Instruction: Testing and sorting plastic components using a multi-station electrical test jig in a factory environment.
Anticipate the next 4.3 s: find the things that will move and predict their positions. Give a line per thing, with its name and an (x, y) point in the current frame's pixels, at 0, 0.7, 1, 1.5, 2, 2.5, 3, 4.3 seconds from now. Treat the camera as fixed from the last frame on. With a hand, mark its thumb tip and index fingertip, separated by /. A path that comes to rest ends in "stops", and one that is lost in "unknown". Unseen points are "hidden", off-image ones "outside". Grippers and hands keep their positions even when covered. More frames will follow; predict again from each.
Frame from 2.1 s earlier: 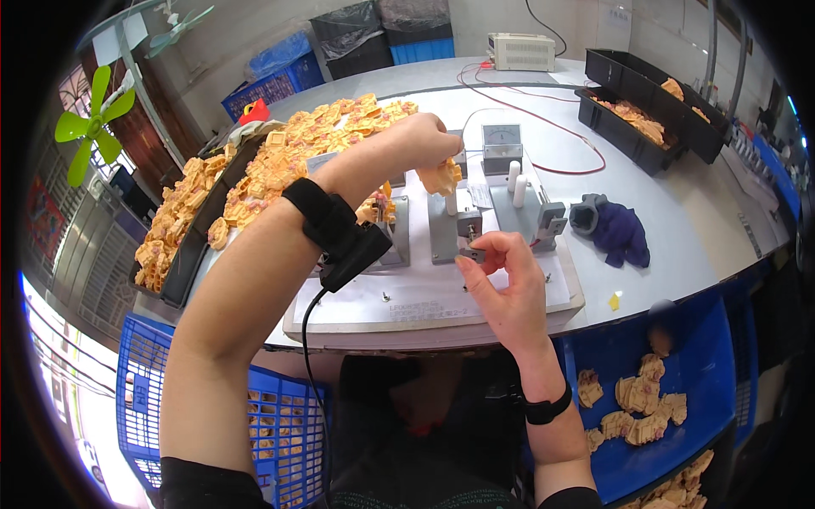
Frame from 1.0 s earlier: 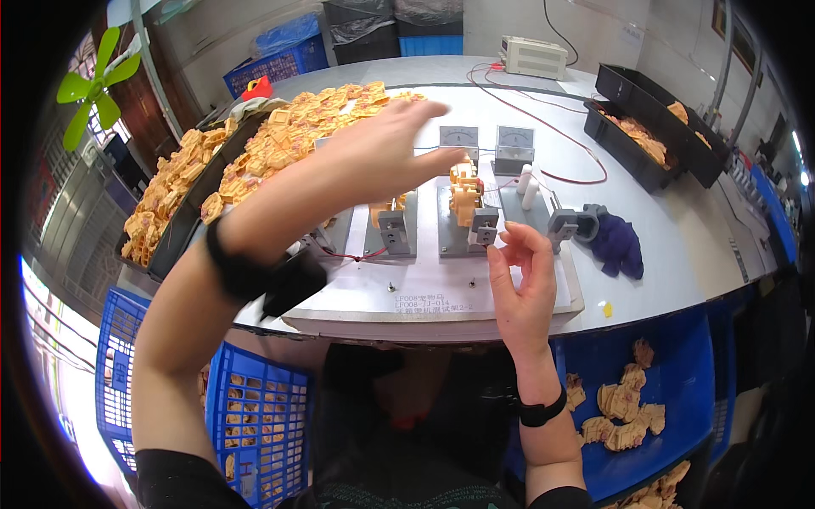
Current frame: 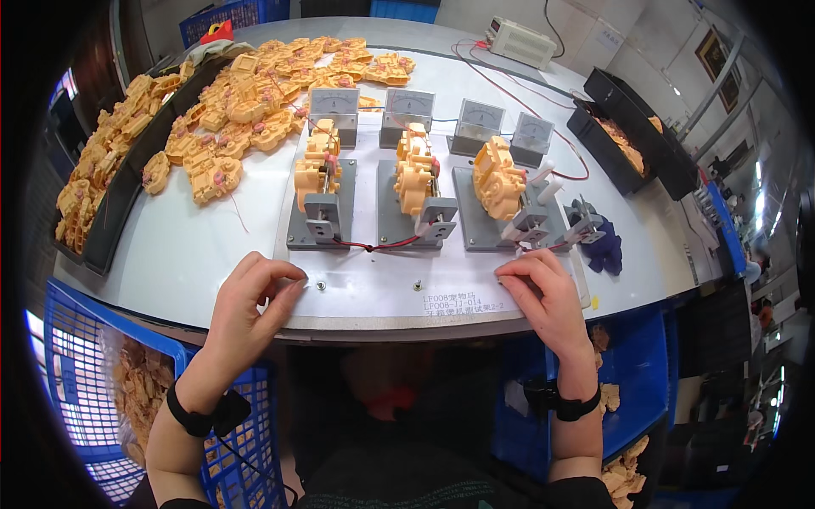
left hand: (295, 288)/(296, 279) (293, 290)/(296, 281) (297, 295)/(302, 281) (316, 292)/(317, 281) (323, 293)/(320, 282) (320, 293)/(319, 279) (323, 307)/(323, 271) (320, 288)/(318, 281)
right hand: (506, 281)/(504, 274) (506, 285)/(504, 274) (504, 286)/(503, 273) (499, 288)/(504, 274) (424, 289)/(429, 280) (418, 293)/(429, 272) (430, 290)/(441, 265) (428, 288)/(435, 277)

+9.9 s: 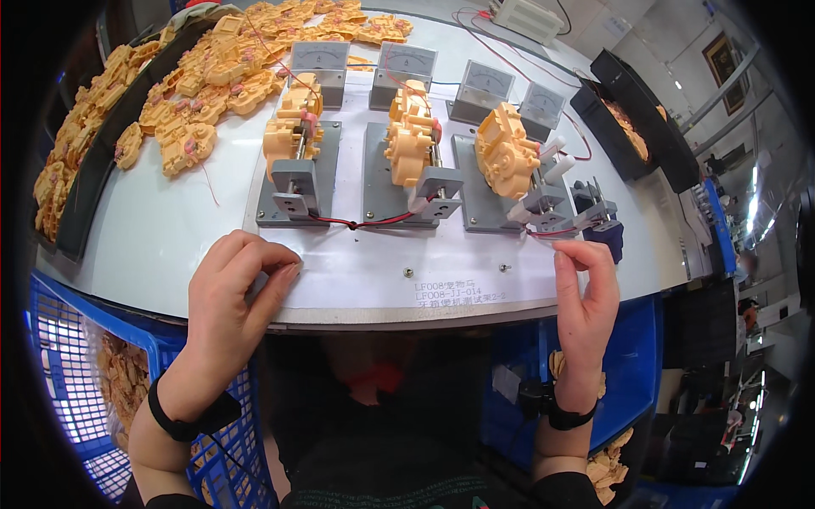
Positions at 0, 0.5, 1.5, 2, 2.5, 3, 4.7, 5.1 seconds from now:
right hand: (558, 257)/(560, 245) (511, 275)/(511, 266) (507, 275)/(509, 266) (508, 274)/(511, 266) (506, 268)/(511, 262) (504, 271)/(508, 262) (436, 275)/(442, 265) (416, 277)/(424, 264)

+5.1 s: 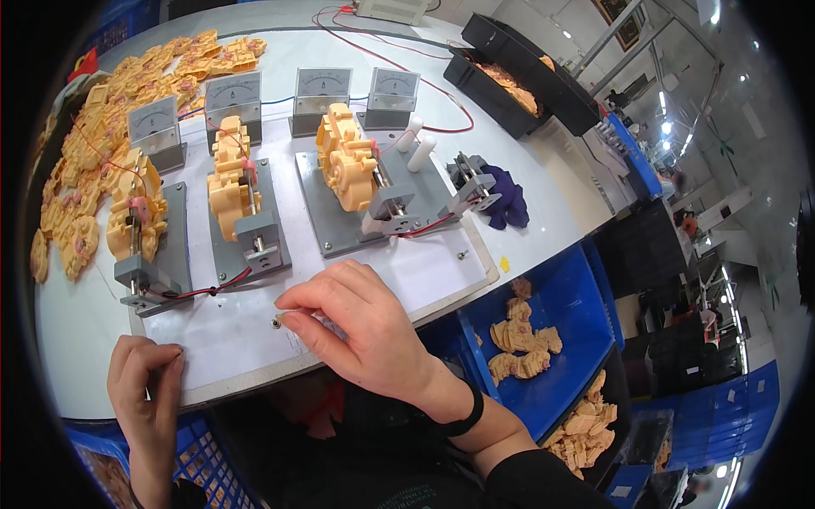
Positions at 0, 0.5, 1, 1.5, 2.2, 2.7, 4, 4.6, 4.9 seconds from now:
yellow plastic gearbox: (135, 206) (135, 206) (135, 206) (150, 185) (492, 320) hidden hidden hidden hidden
left hand: (173, 364)/(168, 360) (173, 372)/(167, 365) (164, 355)/(146, 318) (177, 189)/(154, 136) (394, 433)/(389, 341) (234, 401)/(243, 360) (192, 379)/(182, 358) (191, 375)/(181, 356) (187, 374)/(179, 355)
right hand: (288, 321)/(290, 307) (289, 323)/(287, 306) (234, 376)/(219, 344) (159, 347)/(146, 284) (514, 322)/(492, 294) (612, 279)/(608, 273) (290, 328)/(288, 315) (286, 331)/(283, 315) (284, 328)/(281, 312)

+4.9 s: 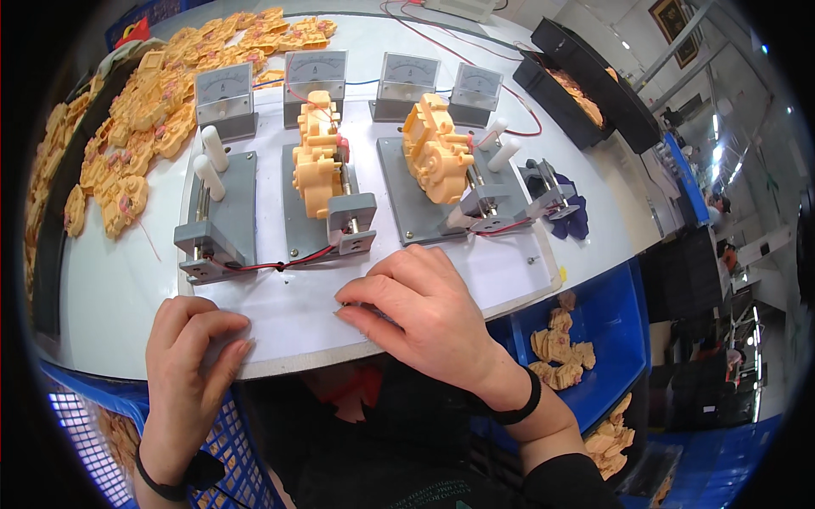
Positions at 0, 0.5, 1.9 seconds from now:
right hand: (348, 313)/(349, 297) (334, 314)/(339, 300) (337, 323)/(340, 312)

